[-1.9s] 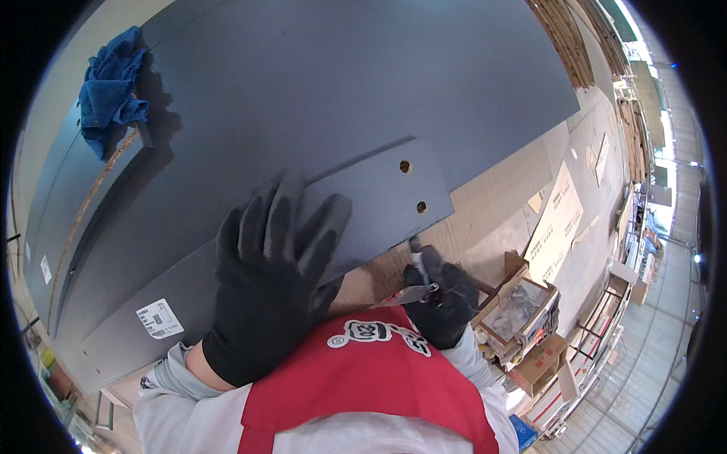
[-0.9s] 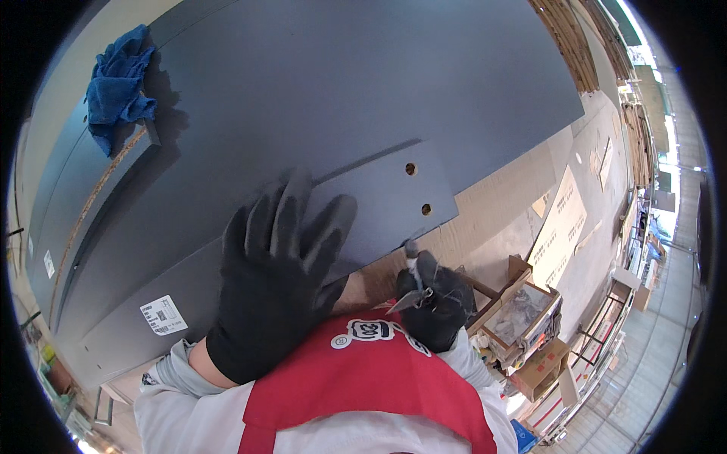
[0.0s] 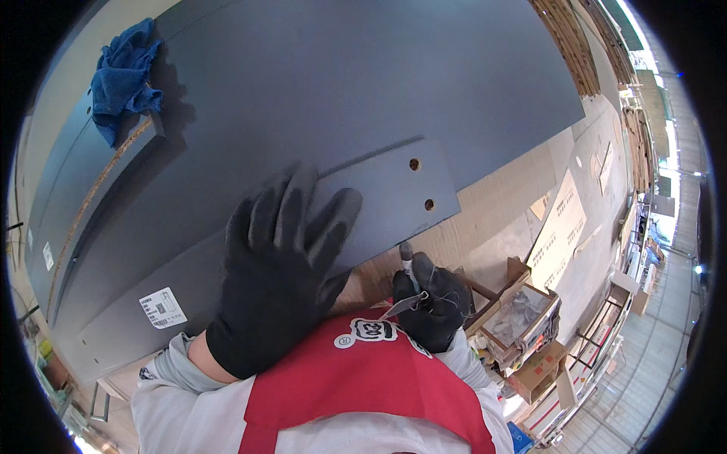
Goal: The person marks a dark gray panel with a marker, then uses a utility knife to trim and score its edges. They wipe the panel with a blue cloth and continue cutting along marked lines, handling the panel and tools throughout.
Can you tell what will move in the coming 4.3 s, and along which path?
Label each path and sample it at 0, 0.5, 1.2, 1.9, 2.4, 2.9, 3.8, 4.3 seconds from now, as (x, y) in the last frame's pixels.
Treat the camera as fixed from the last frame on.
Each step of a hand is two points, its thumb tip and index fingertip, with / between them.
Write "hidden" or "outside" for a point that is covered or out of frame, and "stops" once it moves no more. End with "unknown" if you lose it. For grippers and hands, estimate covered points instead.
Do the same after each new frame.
red utility knife: (403, 305) (422, 292) (421, 293) (410, 309) (409, 305) (409, 293) (398, 302) (406, 292)
right hand: (401, 277)/(408, 266) (398, 278)/(412, 257) (401, 273)/(409, 249) (401, 279)/(414, 261) (398, 280)/(412, 260) (402, 277)/(412, 257) stops

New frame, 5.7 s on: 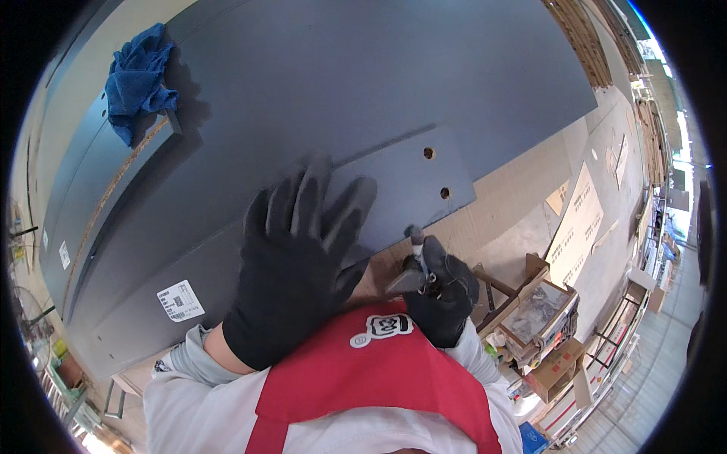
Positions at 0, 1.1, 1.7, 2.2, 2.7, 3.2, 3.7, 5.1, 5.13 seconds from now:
white marker with gray tip: (419, 253) (431, 241) (459, 222) (428, 269) hidden hidden hidden hidden hidden
red utility knife: (409, 279) (420, 271) (462, 245) (441, 308) (420, 327) (462, 296) (434, 253) (486, 252) (479, 261)
narrow dark gray panel with two holes: (344, 212) (344, 211) (341, 210) (344, 211) (299, 229) stops
left hand: (356, 252)/(356, 188) (350, 249)/(353, 189) (352, 247)/(355, 184) (362, 259)/(355, 188) (387, 327)/(403, 269) (197, 251)/(224, 205) (218, 274)/(244, 222) (190, 256)/(219, 212) (191, 257)/(218, 213)
right hand: (411, 269)/(425, 241) (422, 257)/(434, 239) (444, 236)/(462, 224) (410, 289)/(433, 261) (396, 334)/(408, 285) (471, 263)/(449, 256) (430, 272)/(426, 263) (496, 191)/(484, 185) (479, 200)/(474, 193)

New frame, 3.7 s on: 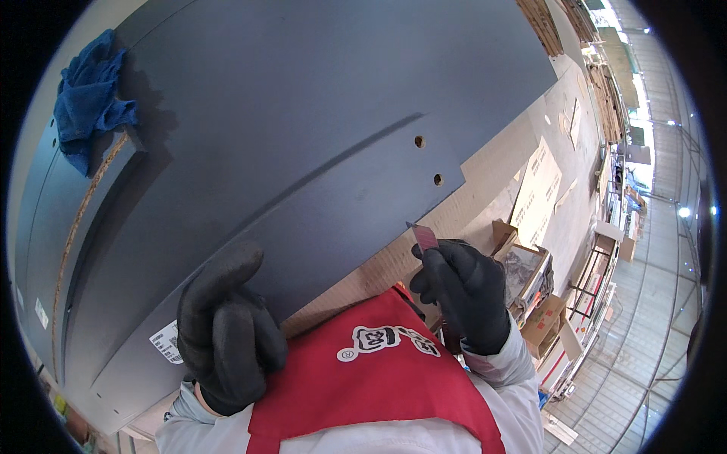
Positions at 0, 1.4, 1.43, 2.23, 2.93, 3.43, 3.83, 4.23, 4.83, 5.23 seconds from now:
red utility knife: (428, 241) (474, 232) (470, 241) (446, 245) (423, 249) (449, 264) (458, 305) (431, 275) (424, 275) (435, 281)
left hand: (227, 312)/(238, 246) (187, 297)/(205, 239) (188, 299)/(204, 240) (189, 307)/(204, 243) (208, 309)/(222, 251) (210, 319)/(223, 254) stops
right hand: (428, 259)/(421, 251) (478, 172)/(464, 167) (464, 183)/(457, 177) (402, 202)/(434, 188) (415, 253)/(409, 242) (422, 250)/(422, 228) (430, 235)/(429, 220) (434, 229)/(413, 249) (425, 228)/(406, 252) (428, 234)/(408, 256)

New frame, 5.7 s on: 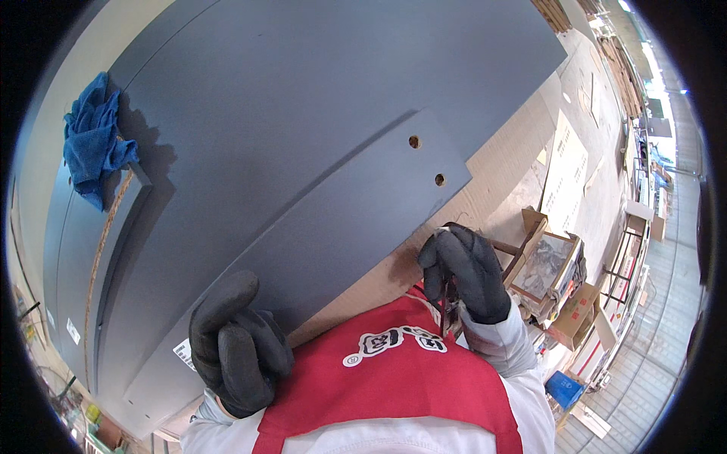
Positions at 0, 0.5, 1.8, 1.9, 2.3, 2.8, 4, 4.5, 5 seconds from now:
white marker with gray tip: hidden hidden (318, 368) (319, 363) (437, 239) (439, 246) (441, 242) (435, 242) (433, 233)
red utility knife: (445, 289) (461, 303) hidden hidden (468, 282) (471, 298) (472, 290) (466, 291) (464, 280)
left hand: (222, 333)/(234, 272) (223, 331)/(234, 274) (259, 381)/(268, 352) (292, 388)/(287, 370) (304, 306)/(299, 277) (321, 319)/(315, 292) (306, 315)/(313, 288) stops
right hand: (442, 233)/(424, 259) (434, 242)/(424, 245) (360, 356)/(333, 341) (349, 365)/(323, 346) (426, 265)/(435, 234) (434, 263)/(446, 238) (432, 262)/(446, 236) (427, 261)/(441, 236) (424, 259)/(439, 233)

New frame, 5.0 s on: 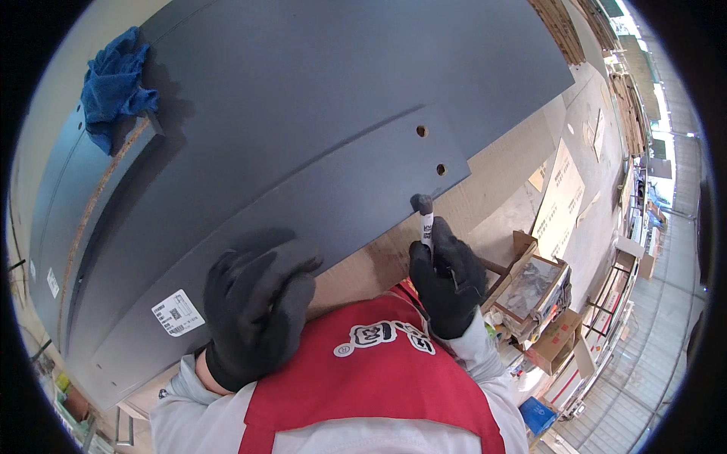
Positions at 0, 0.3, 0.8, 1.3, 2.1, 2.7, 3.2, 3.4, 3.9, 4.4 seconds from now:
white marker with gray tip: (427, 229) (426, 231) (438, 239) (324, 300) (295, 316) (297, 315) (294, 317) (296, 316) (300, 304) (295, 319)
red utility knife: (453, 278) (453, 278) (420, 299) (376, 322) (449, 272) (421, 237) (441, 217) (413, 233) (432, 228) (470, 203)
left hand: (293, 284)/(305, 258) (296, 283)/(306, 257) (293, 284)/(306, 257) (314, 319)/(289, 240) (235, 286)/(246, 242) (234, 289)/(244, 240) (227, 287)/(236, 243) (226, 284)/(237, 241) (244, 274)/(257, 238) (254, 264)/(267, 232)
right hand: (416, 254)/(433, 229) (416, 257)/(431, 231) (421, 261)/(438, 234) (348, 322)/(333, 285) (466, 239)/(438, 224) (418, 268)/(417, 252) (424, 251)/(426, 235) (414, 256)/(418, 240) (420, 201)/(412, 191) (494, 148)/(482, 149)

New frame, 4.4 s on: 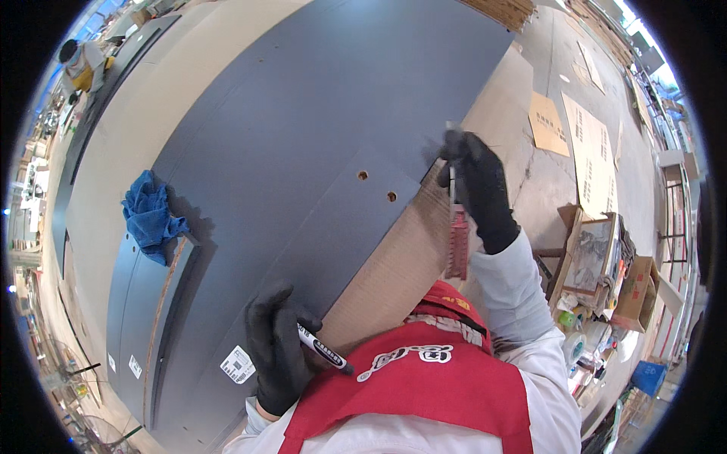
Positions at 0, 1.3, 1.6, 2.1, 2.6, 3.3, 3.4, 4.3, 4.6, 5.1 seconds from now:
red utility knife: (456, 210) (472, 257) (474, 263) (465, 262) (472, 257) (449, 229) (449, 228) (485, 249) (483, 244) (450, 229)
narrow dark gray panel with two holes: (309, 267) (321, 253) (339, 272) (340, 278) stops
left hand: (281, 314)/(286, 291) (359, 271)/(322, 204) (367, 292)/(342, 228) (375, 296)/(345, 231) (376, 296)/(347, 230) (377, 297)/(347, 233) stops
right hand: (451, 152)/(445, 158) (468, 201)/(447, 218) (454, 222)/(440, 237) (454, 224)/(439, 243) (454, 222)/(441, 245) (458, 223)/(448, 237) (456, 223)/(447, 237) (453, 220)/(448, 245) (455, 215)/(448, 239) (455, 220)/(451, 238)

